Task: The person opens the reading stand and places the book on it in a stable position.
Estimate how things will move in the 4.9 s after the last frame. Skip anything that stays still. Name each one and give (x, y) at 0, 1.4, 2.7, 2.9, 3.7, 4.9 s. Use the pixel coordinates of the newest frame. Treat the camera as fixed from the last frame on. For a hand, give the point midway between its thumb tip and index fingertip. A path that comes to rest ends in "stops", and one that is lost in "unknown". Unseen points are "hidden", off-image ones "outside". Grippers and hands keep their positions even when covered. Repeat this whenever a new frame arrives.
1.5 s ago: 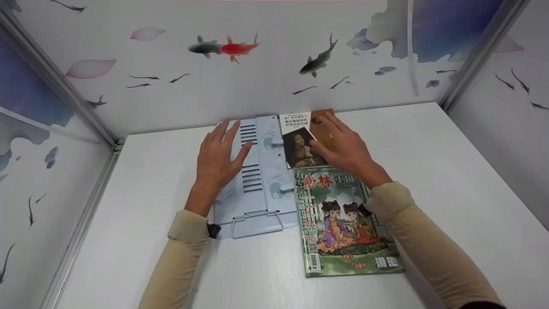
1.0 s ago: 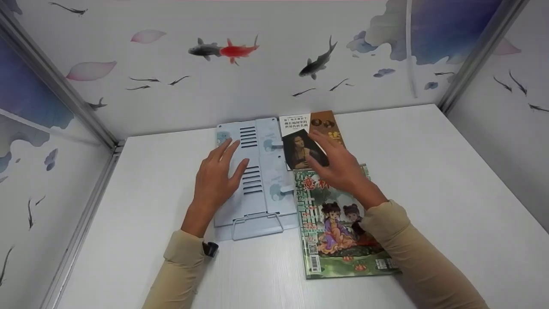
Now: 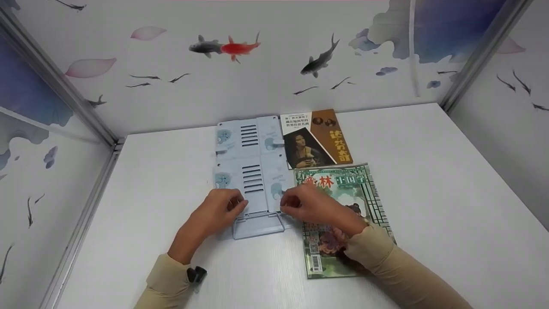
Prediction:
left hand: (251, 206) (244, 229) (250, 206) (246, 192) (225, 177) (219, 174)
right hand: (285, 210) (286, 226) (282, 221) (286, 203) (294, 179) (296, 173)

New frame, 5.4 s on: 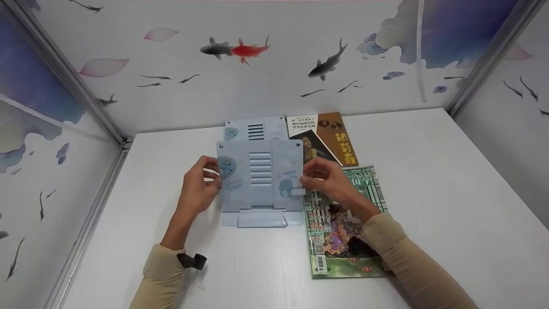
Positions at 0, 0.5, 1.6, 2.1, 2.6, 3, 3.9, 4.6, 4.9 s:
light blue folding reading stand: (261, 180) (259, 186) (257, 192) (254, 196) (255, 198) (256, 198) (260, 197) (263, 201) (265, 200)
left hand: (226, 171) (225, 169) (235, 156) (223, 153) (222, 155) (223, 154) (231, 150) (248, 142) (256, 139)
right hand: (305, 177) (297, 195) (276, 228) (265, 236) (299, 206) (302, 205) (301, 201) (302, 211) (304, 211)

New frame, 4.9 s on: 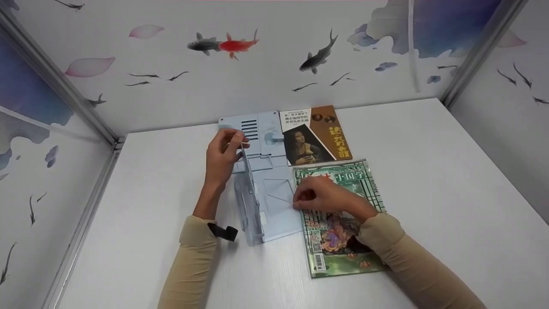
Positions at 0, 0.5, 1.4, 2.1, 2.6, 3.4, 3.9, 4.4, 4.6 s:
light blue folding reading stand: (258, 197) (262, 195) (267, 193) (267, 187) (267, 186) (262, 183) (257, 182) (254, 183) (251, 183)
left hand: (247, 135) (262, 132) (274, 133) (259, 152) (257, 158) (238, 166) (231, 175) (224, 184) (222, 186)
right hand: (298, 206) (298, 206) (298, 206) (278, 216) (273, 219) (284, 209) (290, 199) (288, 197) (286, 202)

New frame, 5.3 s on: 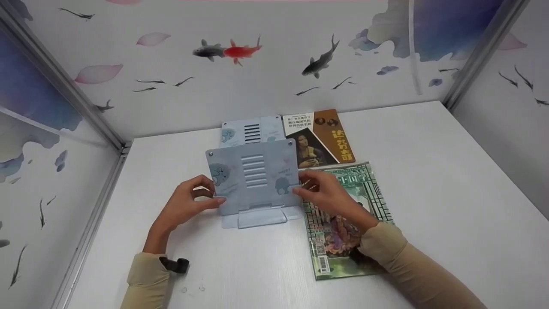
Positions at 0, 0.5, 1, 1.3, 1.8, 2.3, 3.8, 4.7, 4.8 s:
green illustrated magazine: (349, 220) (349, 220) (349, 220) (349, 220) (349, 220) (350, 220) (357, 205) (334, 167) (329, 162)
left hand: (223, 196) (226, 182) (224, 163) (276, 188) (317, 211) (322, 212) (328, 196) (298, 171) (293, 168)
right hand: (296, 187) (298, 187) (318, 182) (342, 178) (369, 182) (380, 192) (383, 185) (375, 155) (372, 152)

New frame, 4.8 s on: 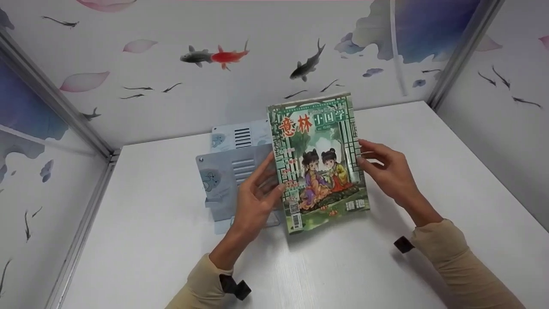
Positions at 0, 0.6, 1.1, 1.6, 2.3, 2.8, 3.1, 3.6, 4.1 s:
light blue folding reading stand: (238, 185) (238, 185) (238, 185) (238, 185) (238, 185) (238, 185) (238, 185) (365, 179) (366, 179)
green illustrated magazine: (318, 163) (295, 143) (292, 143) (290, 143) stops
left hand: (283, 170) (256, 157) (255, 161) (252, 160) (253, 157) (252, 156) (251, 154) (253, 158) (255, 158)
right hand: (360, 152) (344, 149) (344, 153) (342, 153) (340, 150) (334, 147) stops

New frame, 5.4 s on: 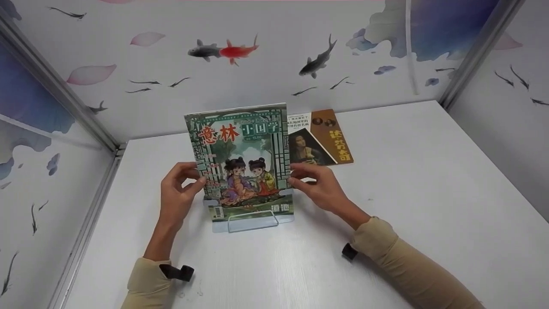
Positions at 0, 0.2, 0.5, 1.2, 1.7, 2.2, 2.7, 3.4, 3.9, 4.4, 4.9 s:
light blue folding reading stand: (252, 221) (252, 222) (253, 221) (235, 225) (226, 223) (226, 226) (221, 211) (216, 223) stops
light blue folding reading stand: hidden hidden hidden (267, 141) (267, 141) (267, 141) (267, 141) (267, 141) (266, 150) (286, 156) (297, 178)
green illustrated magazine: (243, 166) (243, 165) (242, 165) (214, 172) (199, 171) (187, 175) (186, 161) stops
brown and white book with portrait cover: (316, 138) (316, 138) (316, 138) (316, 138) (316, 138) (316, 138) (316, 138) (316, 138) (316, 138) (344, 142) (352, 151)
left hand: (209, 171) (208, 172) (207, 171) (176, 185) (163, 188) (151, 195) (154, 178) (204, 165) (266, 176) (268, 179) (281, 189)
right hand: (292, 174) (292, 175) (291, 174) (266, 175) (250, 171) (241, 173) (238, 160) (253, 169) (271, 173) (294, 179) (306, 199)

